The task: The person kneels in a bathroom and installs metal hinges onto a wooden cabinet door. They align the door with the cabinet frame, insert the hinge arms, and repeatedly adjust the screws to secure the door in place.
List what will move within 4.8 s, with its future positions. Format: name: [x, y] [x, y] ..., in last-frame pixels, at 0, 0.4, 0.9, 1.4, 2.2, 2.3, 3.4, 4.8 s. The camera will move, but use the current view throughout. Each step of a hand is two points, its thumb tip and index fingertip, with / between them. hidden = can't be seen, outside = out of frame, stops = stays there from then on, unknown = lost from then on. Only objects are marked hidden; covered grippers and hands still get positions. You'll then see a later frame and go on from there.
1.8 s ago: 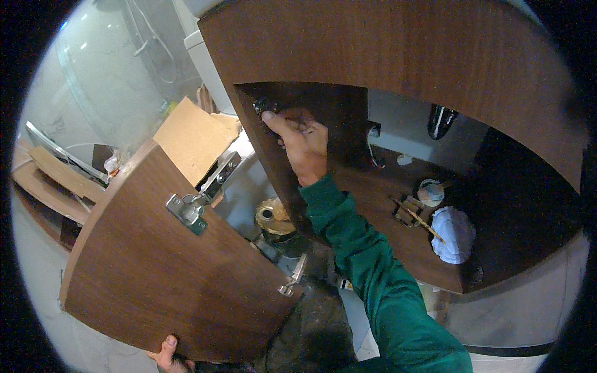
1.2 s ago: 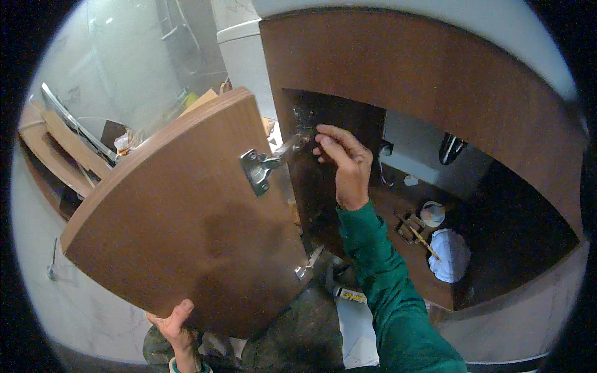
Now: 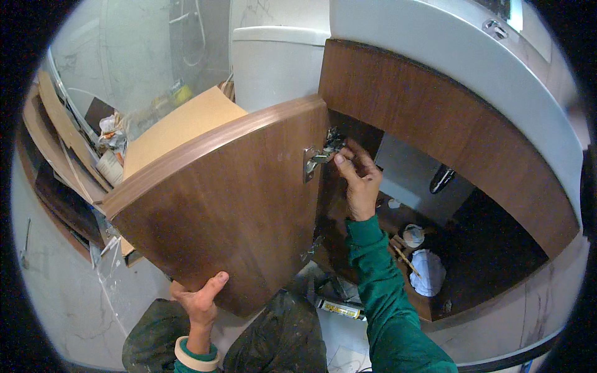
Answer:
brown wooden cabinet door with metal hinges: [238, 207] [238, 198] [236, 200] [239, 197] [244, 211] [246, 216] [254, 216] [240, 213]
left hand: [223, 279]/[214, 267] [218, 266]/[211, 263] [214, 263]/[206, 258] [214, 265]/[210, 258] [253, 292]/[228, 275] [260, 295]/[237, 283] [260, 300]/[231, 286] [244, 289]/[214, 272]
right hand: [338, 155]/[347, 141] [338, 149]/[349, 135] [325, 156]/[348, 135] [325, 156]/[346, 135] [325, 156]/[341, 138] [325, 155]/[341, 137] [332, 158]/[345, 142] [320, 162]/[339, 147]

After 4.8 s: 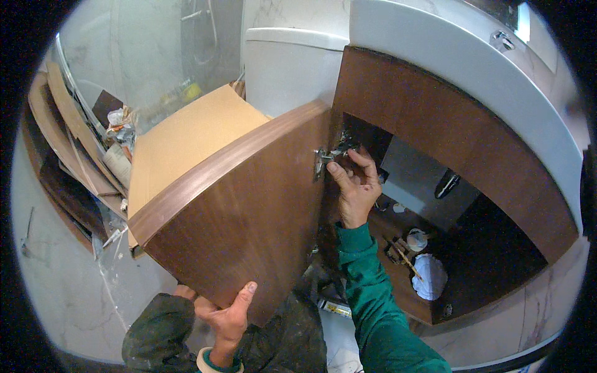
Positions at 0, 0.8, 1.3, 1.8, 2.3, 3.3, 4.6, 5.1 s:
brown wooden cabinet door with metal hinges: [248, 214] [240, 220] [237, 216] [242, 218] [244, 215] [261, 217] [263, 215] [235, 209]
left hand: [250, 290]/[221, 272] [248, 300]/[214, 277] [244, 297]/[217, 279] [250, 298]/[224, 285] [254, 298]/[228, 285] [284, 299]/[268, 292] [279, 301]/[260, 288] [269, 289]/[254, 280]
right hand: [330, 167]/[348, 153] [326, 167]/[345, 152] [323, 166]/[345, 150] [326, 166]/[347, 151] [332, 162]/[349, 149] [333, 157]/[350, 147] [339, 157]/[354, 147] [339, 162]/[353, 144]

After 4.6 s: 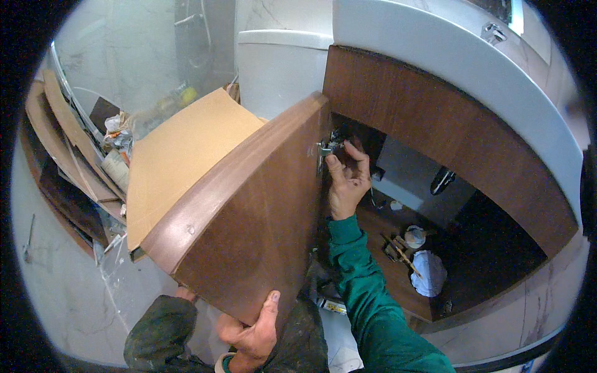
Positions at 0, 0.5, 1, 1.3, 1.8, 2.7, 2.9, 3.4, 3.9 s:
brown wooden cabinet door with metal hinges: [255, 216] [227, 211] [235, 209] [242, 207] [234, 214] [248, 221] [250, 225] [242, 216] [231, 213]
left hand: [273, 301]/[253, 288] [262, 290]/[248, 281] [250, 287]/[241, 282] [250, 283]/[242, 279] [245, 291]/[236, 276] [285, 283]/[269, 270] [282, 284]/[267, 274] [278, 286]/[268, 277] [267, 284]/[257, 281]
right hand: [330, 156]/[345, 145] [330, 161]/[344, 143] [313, 257]/[315, 251] [310, 243]/[314, 232] [312, 233]/[311, 234] [332, 225]/[325, 231] [333, 225]/[326, 231] [327, 227]/[321, 230] [325, 232]/[324, 226]

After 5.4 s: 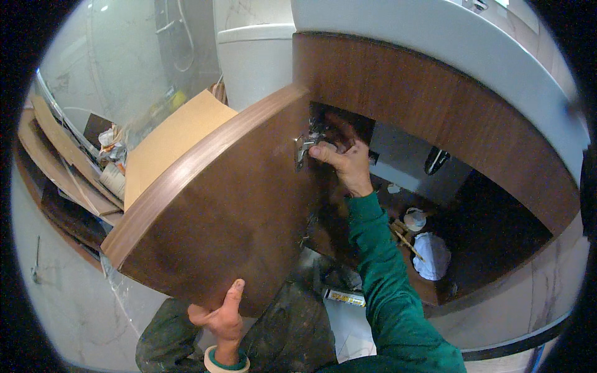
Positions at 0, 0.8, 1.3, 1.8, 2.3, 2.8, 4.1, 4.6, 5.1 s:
brown wooden cabinet door with metal hinges: [224, 207] [244, 216] [224, 219] [213, 222] [205, 214] [206, 212] [216, 205] [222, 209] [237, 213]
left hand: [241, 288]/[220, 281] [244, 296]/[217, 279] [225, 293]/[190, 293] [209, 298]/[177, 299] [216, 296]/[192, 284] [215, 293]/[192, 287] [228, 287]/[199, 275] [229, 289]/[198, 274] [236, 286]/[209, 271]
right hand: [312, 149]/[328, 115] [317, 158]/[334, 119] [312, 163]/[334, 133] [313, 168]/[326, 139] [299, 168]/[310, 138] [297, 166]/[313, 132] [336, 162]/[318, 151] [348, 155]/[325, 148] [352, 149]/[331, 150]

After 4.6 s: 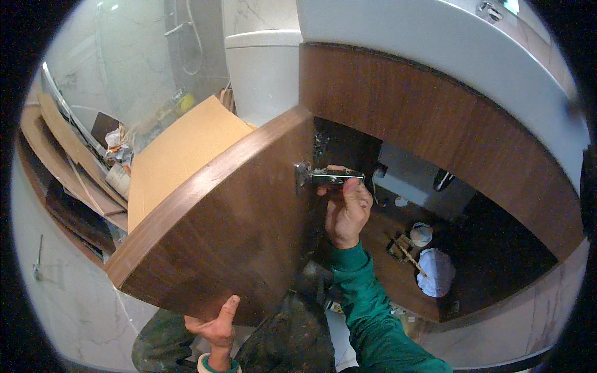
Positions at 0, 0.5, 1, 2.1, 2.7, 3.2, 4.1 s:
brown wooden cabinet door with metal hinges: [226, 222] [241, 228] [233, 271] [222, 314] [232, 311] [228, 297] [222, 224]
left hand: [231, 301]/[200, 286] [238, 299]/[211, 283] [221, 337]/[190, 329] [140, 342]/[131, 324] [185, 353]/[153, 329] [175, 343]/[145, 314] [165, 260]/[156, 251]
right hand: [356, 175]/[333, 166] [361, 167]/[339, 167] [350, 202]/[327, 207] [312, 265]/[297, 258] [328, 258]/[325, 241] [345, 248]/[344, 226] [342, 156]/[338, 147]

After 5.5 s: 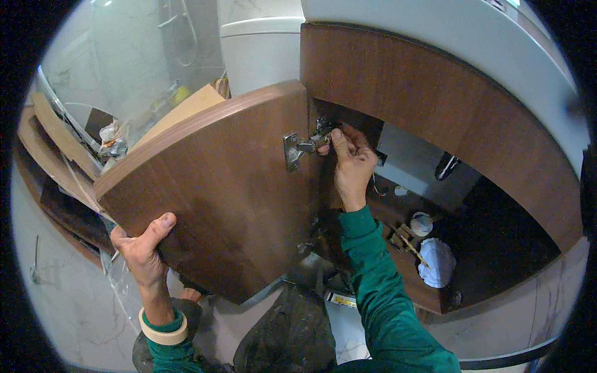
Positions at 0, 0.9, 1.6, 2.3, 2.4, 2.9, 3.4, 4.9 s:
brown wooden cabinet door with metal hinges: [224, 191] [229, 199] [228, 192] [237, 208] [236, 208] [206, 195] [204, 201] [205, 213]
left hand: [163, 216]/[149, 210] [174, 225]/[154, 212] [169, 229]/[159, 222] [165, 224]/[150, 207] [161, 224]/[148, 206] [239, 291]/[232, 289] [228, 293]/[226, 291] [230, 301]/[220, 295]
right hand: [333, 132]/[337, 125] [333, 132]/[335, 126] [337, 121]/[329, 128] [306, 265]/[298, 268] [302, 262]/[292, 266] [294, 269]/[294, 273] [318, 229]/[317, 225] [310, 243]/[319, 223]

